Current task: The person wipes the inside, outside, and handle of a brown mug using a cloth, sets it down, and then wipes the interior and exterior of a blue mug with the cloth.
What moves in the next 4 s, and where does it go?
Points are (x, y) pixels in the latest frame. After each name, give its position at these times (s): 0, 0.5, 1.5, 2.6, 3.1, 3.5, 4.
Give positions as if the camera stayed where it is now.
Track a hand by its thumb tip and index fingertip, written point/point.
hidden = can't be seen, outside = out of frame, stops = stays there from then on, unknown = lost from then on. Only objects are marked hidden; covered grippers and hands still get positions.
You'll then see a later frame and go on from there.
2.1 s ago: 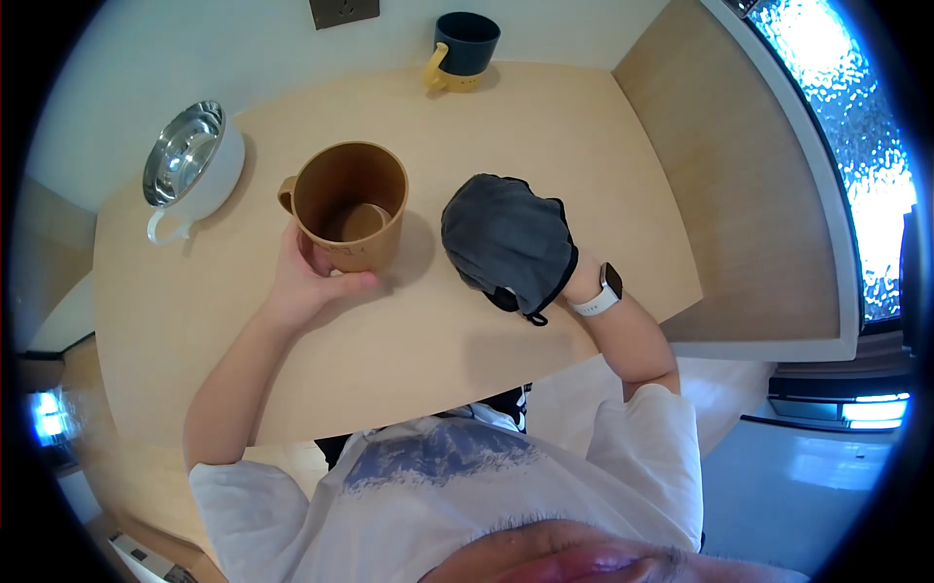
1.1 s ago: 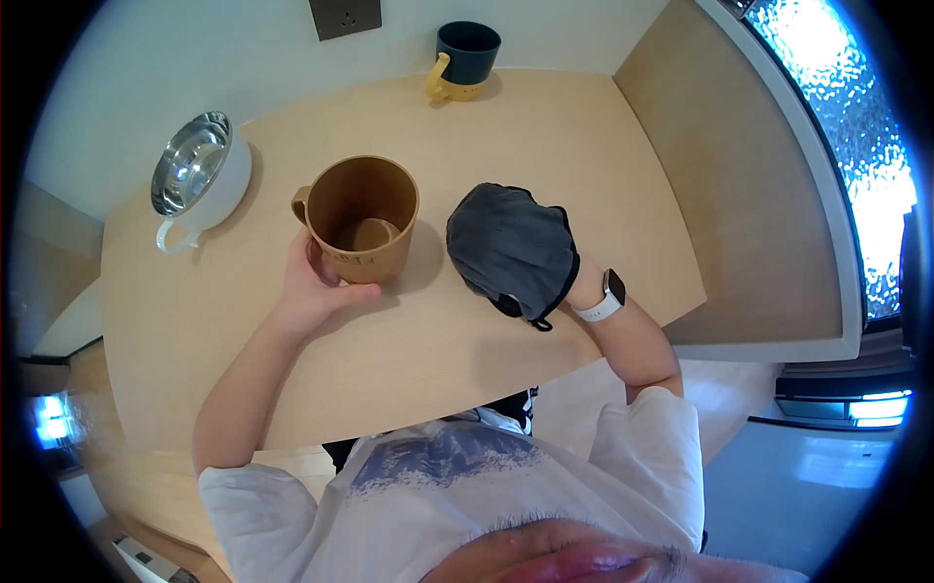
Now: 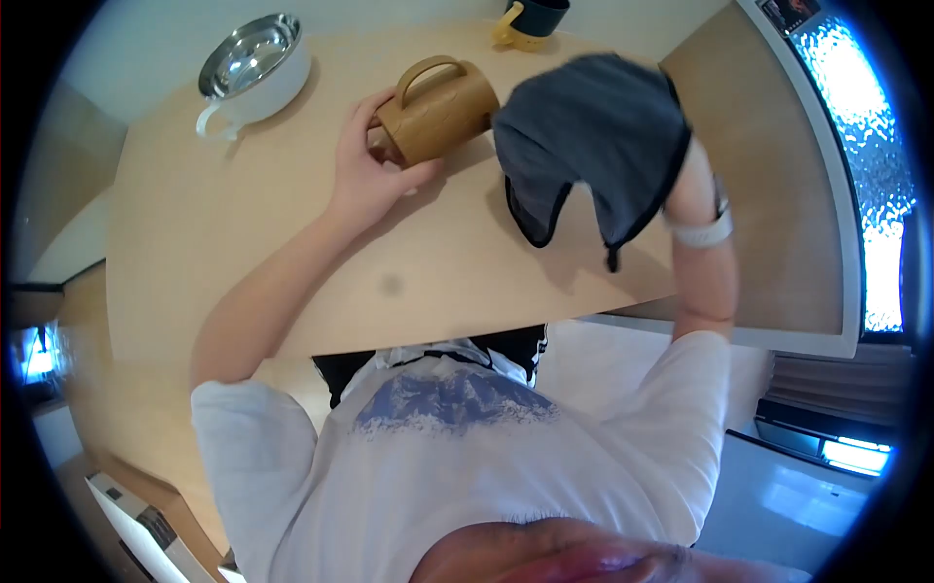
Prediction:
brown mug: (438, 114) hidden hidden (366, 146) (378, 141) (415, 179) (421, 202)
gray and yellow-green cloth: (591, 143) (437, 150) (448, 132) (409, 136) (425, 124) (452, 153) (463, 156)
left hand: (436, 161)/(399, 94) (425, 148)/(406, 102) (431, 189)/(422, 122) (418, 154)/(391, 110) (428, 166)/(403, 107) (417, 196)/(422, 125) (410, 217)/(426, 131)
right hand: (562, 157)/(541, 122) (394, 57)/(410, 27) outside (442, 146)/(420, 95) (454, 143)/(443, 110) (441, 202)/(421, 124) (444, 215)/(425, 140)

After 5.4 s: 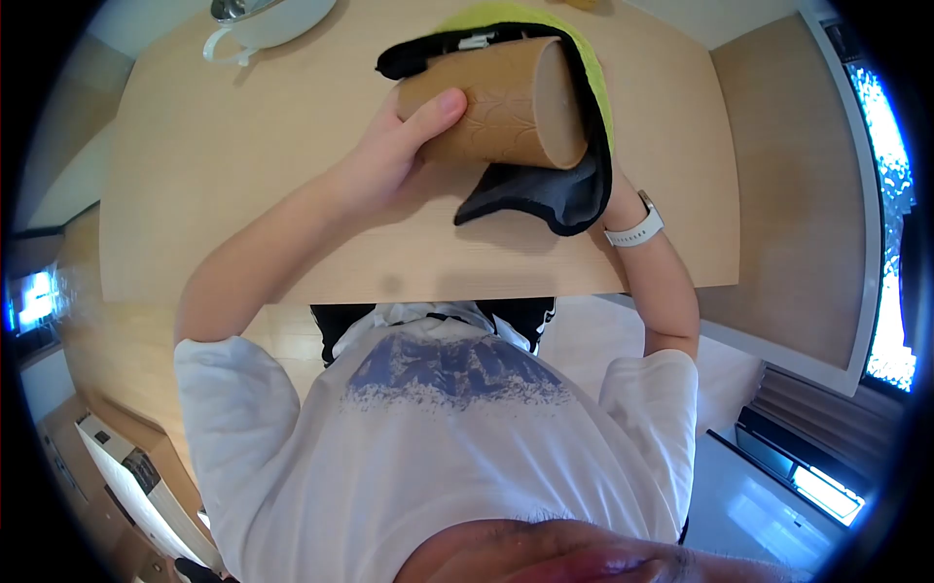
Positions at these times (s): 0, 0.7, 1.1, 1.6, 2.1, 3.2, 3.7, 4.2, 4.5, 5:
brown mug: (493, 105) (522, 143) (496, 128) (497, 146) (491, 131) (503, 122) (498, 101) (504, 120) (517, 104) (508, 118)
gray and yellow-green cloth: (566, 178) (454, 100) (577, 107) (611, 131) (572, 108) (575, 81) (598, 114) (599, 131) (620, 119) (583, 96)
left hand: (457, 93)/(483, 75) (469, 150)/(503, 142) (493, 190)/(469, 81) (475, 212)/(415, 88) (485, 181)/(479, 128) (470, 152)/(514, 118) (506, 153)/(471, 52) (469, 92)/(500, 131) (515, 161)/(483, 73) (481, 156)/(513, 93)
right hand: (507, 156)/(536, 42) (546, 88)/(519, 68) (505, 156)/(513, 83) (543, 156)/(535, 80) (545, 87)/(500, 100) (557, 60)/(507, 78) (551, 110)/(537, 89) (551, 122)/(572, 68) (565, 119)/(569, 61) (563, 77)/(519, 83)

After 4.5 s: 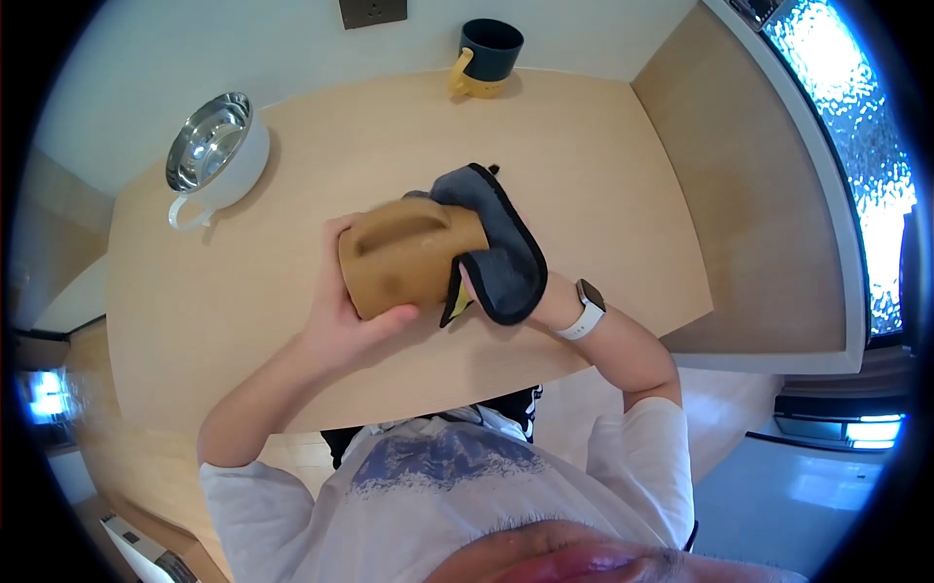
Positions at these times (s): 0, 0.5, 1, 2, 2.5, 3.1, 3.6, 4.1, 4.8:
gray and yellow-green cloth: (496, 242) (476, 217) (488, 224) (473, 208) (474, 217) (486, 237) (465, 215) (491, 241) (478, 215)
left hand: (414, 308)/(383, 229) (402, 295)/(393, 260) (416, 312)/(367, 226) (409, 301)/(385, 246) (406, 291)/(392, 263) (410, 295)/(364, 215) (404, 299)/(389, 256) (414, 308)/(365, 225) (423, 309)/(371, 228)
right hand: (446, 261)/(441, 204) (450, 211)/(422, 219) (454, 224)/(435, 224) (448, 210)/(420, 217) (444, 216)/(426, 222) (443, 244)/(437, 238) (446, 215)/(422, 224) (447, 251)/(431, 236) (459, 232)/(432, 224)

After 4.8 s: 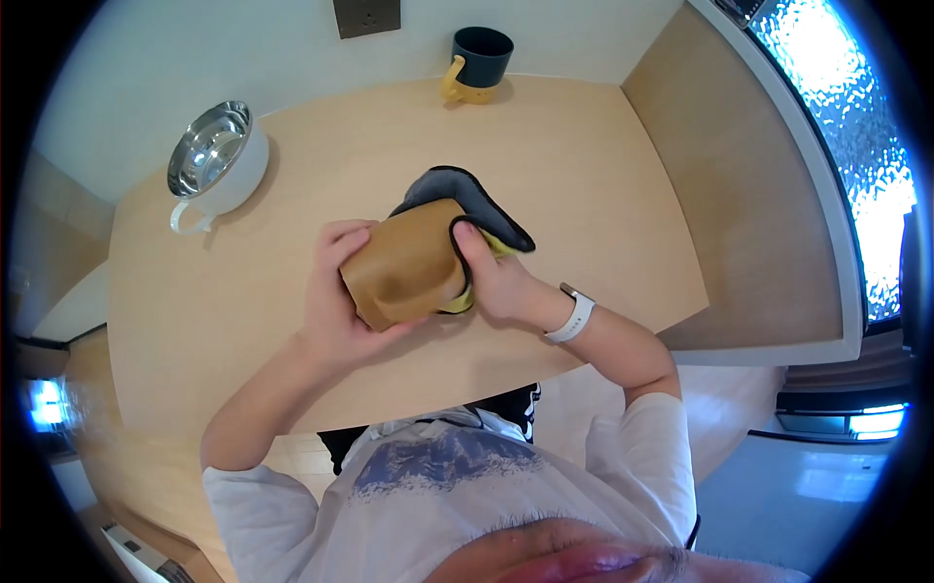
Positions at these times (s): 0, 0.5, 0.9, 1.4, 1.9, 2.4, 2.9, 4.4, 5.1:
gray and yellow-green cloth: (470, 213) (474, 233) (464, 272) (474, 250) (471, 229) (484, 241) (475, 269) (467, 246) (488, 226)
left hand: (419, 305)/(367, 227) (408, 309)/(363, 226) (355, 235)/(400, 254) (375, 254)/(392, 238) (404, 303)/(389, 274) (405, 298)/(360, 222) (372, 236)/(415, 248) (400, 291)/(360, 218) (401, 295)/(371, 214)
right hand: (452, 229)/(426, 223) (440, 229)/(421, 226) (427, 285)/(430, 222) (438, 253)/(428, 210) (442, 215)/(411, 233) (436, 255)/(426, 248) (425, 293)/(433, 221) (431, 261)/(415, 217) (448, 244)/(430, 201)

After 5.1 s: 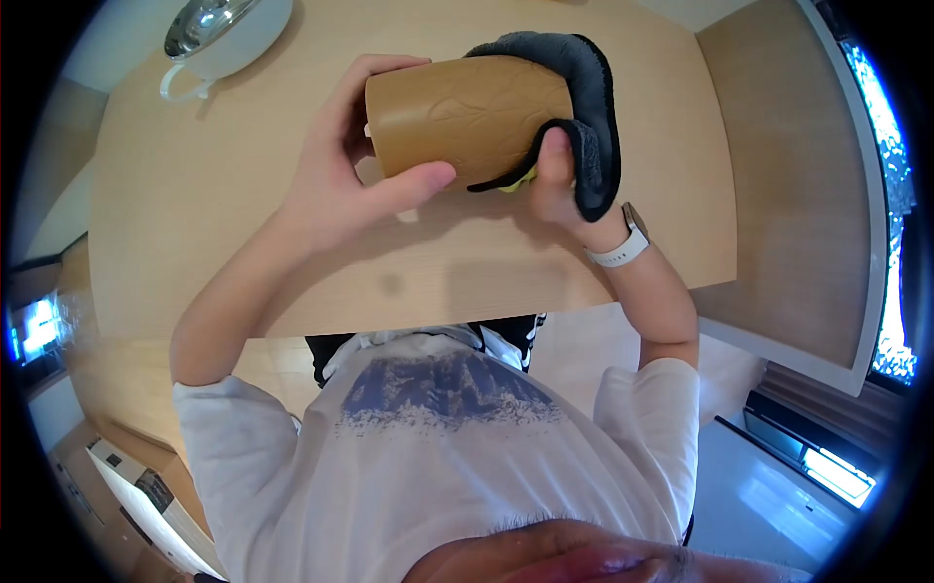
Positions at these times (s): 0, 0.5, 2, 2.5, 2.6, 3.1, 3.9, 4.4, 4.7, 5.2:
brown mug: (464, 121) (454, 136) (450, 93) (460, 100) (455, 97) (462, 102) (477, 100) (479, 98) (474, 105) (473, 116)
gray and yellow-green cloth: (581, 114) (565, 103) (566, 98) (636, 73) (620, 65) (607, 106) (540, 122) (537, 71) (522, 112) (530, 104)
left hand: (449, 176)/(423, 68) (458, 188)/(466, 146) (423, 159)/(410, 117) (437, 160)/(377, 148) (435, 157)/(377, 145) (439, 157)/(380, 144) (439, 143)/(419, 100) (443, 151)/(424, 108) (439, 153)/(414, 130) (445, 156)/(429, 128)
right hand: (523, 123)/(510, 65) (543, 64)/(496, 64) (542, 194)/(597, 27) (676, 73)/(662, 27) (673, 90)/(668, 37) (606, 135)/(617, 38) (544, 168)/(545, 56) (444, 160)/(528, 25) (443, 168)/(477, 61) (446, 183)/(467, 70)

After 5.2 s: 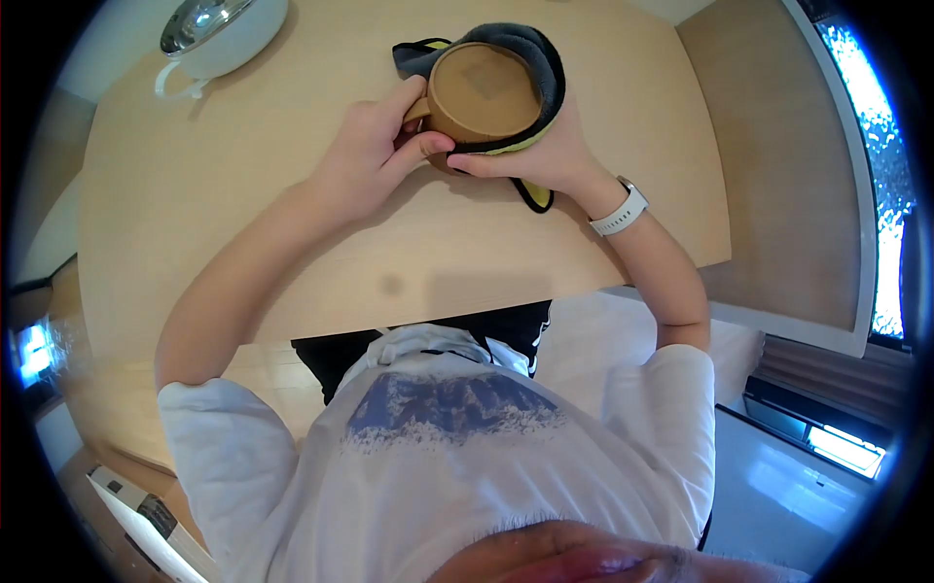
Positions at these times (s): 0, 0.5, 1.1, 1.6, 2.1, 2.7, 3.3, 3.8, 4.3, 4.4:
brown mug: (482, 98) (480, 115) (484, 127) (469, 122) (480, 114) (441, 40) (367, 55) (479, 54) (440, 105) (439, 112)
gray and yellow-green cloth: (537, 85) (541, 80) (525, 174) (532, 118) (559, 97) (626, 58) (458, 73) (531, 136) (515, 143) (504, 138)
left hand: (455, 138)/(436, 112) (438, 124)/(427, 116) (438, 133)/(432, 126) (423, 122)/(421, 117) (443, 123)/(437, 113) (406, 75)/(385, 63) (379, 121)/(394, 102) (449, 145)/(464, 115) (431, 169)/(397, 41) (398, 149)/(421, 71)
right hand: (457, 163)/(475, 54) (468, 171)/(481, 59) (482, 203)/(471, 103) (496, 181)/(484, 110) (533, 126)/(541, 98) (719, 97)/(654, 43) (441, 120)/(441, 32) (542, 75)/(533, 20) (540, 76)/(508, 19) (520, 37)/(452, 45)

